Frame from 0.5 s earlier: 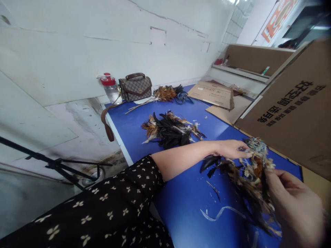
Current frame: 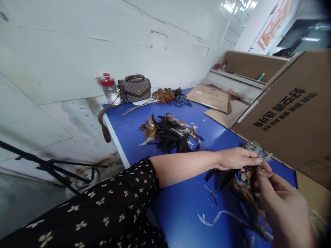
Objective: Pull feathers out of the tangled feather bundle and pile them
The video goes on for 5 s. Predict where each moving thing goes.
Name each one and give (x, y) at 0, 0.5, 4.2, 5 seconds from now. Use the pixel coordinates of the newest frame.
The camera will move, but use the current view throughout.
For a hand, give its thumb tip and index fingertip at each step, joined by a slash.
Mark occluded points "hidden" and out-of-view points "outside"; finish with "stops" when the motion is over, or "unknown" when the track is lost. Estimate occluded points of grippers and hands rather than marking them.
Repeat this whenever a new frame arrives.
bunch of black feathers: (222, 176) (223, 180) (205, 205) (200, 201)
tangled brown and black feather bundle: (249, 187) (257, 195) (264, 188) (264, 188)
left hand: (270, 163)/(268, 173) (280, 175)/(259, 177) (252, 215)/(248, 213) (256, 214)/(252, 216)
right hand: (257, 170)/(256, 179) (271, 175)/(272, 175) (252, 222)/(273, 208) (255, 227)/(254, 220)

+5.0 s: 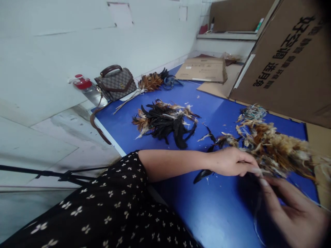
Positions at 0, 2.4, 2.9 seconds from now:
bunch of black feathers: (205, 175) hidden (226, 184)
left hand: (262, 175)/(257, 178) (257, 175)/(252, 174) (262, 167)/(259, 167)
right hand: (262, 186)/(261, 181) (251, 186)/(251, 187) (250, 181)/(251, 176)

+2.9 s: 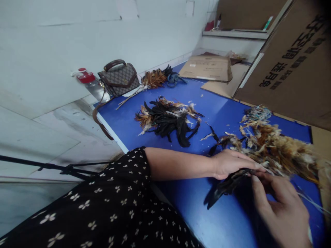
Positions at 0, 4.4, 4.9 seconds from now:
bunch of black feathers: (229, 184) (233, 196) (217, 182)
left hand: (266, 168)/(263, 169) (259, 196)/(252, 179) (256, 180)/(252, 180)

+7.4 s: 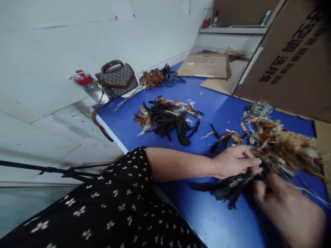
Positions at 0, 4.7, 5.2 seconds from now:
bunch of black feathers: (229, 187) (182, 127) (182, 127)
left hand: (276, 166)/(252, 162) (234, 144)/(240, 144) (253, 170)/(249, 162)
right hand: (257, 180)/(270, 190) (250, 188)/(248, 186) (260, 177)/(260, 176)

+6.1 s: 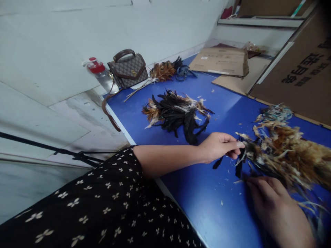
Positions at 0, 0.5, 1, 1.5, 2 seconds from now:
tangled brown and black feather bundle: (284, 155) (284, 155) (279, 149) (277, 147) (275, 148)
small black feather: (220, 161) (223, 165) (228, 161) (223, 161) (218, 174)
left hand: (255, 144)/(241, 148) (248, 141)/(238, 146) (243, 138)/(236, 144) (237, 134)/(234, 140) (246, 161)/(244, 166)
right hand: (249, 186)/(246, 181) (253, 184)/(255, 183) (242, 163)/(246, 167) (252, 163)/(257, 165) (247, 165)/(251, 160)

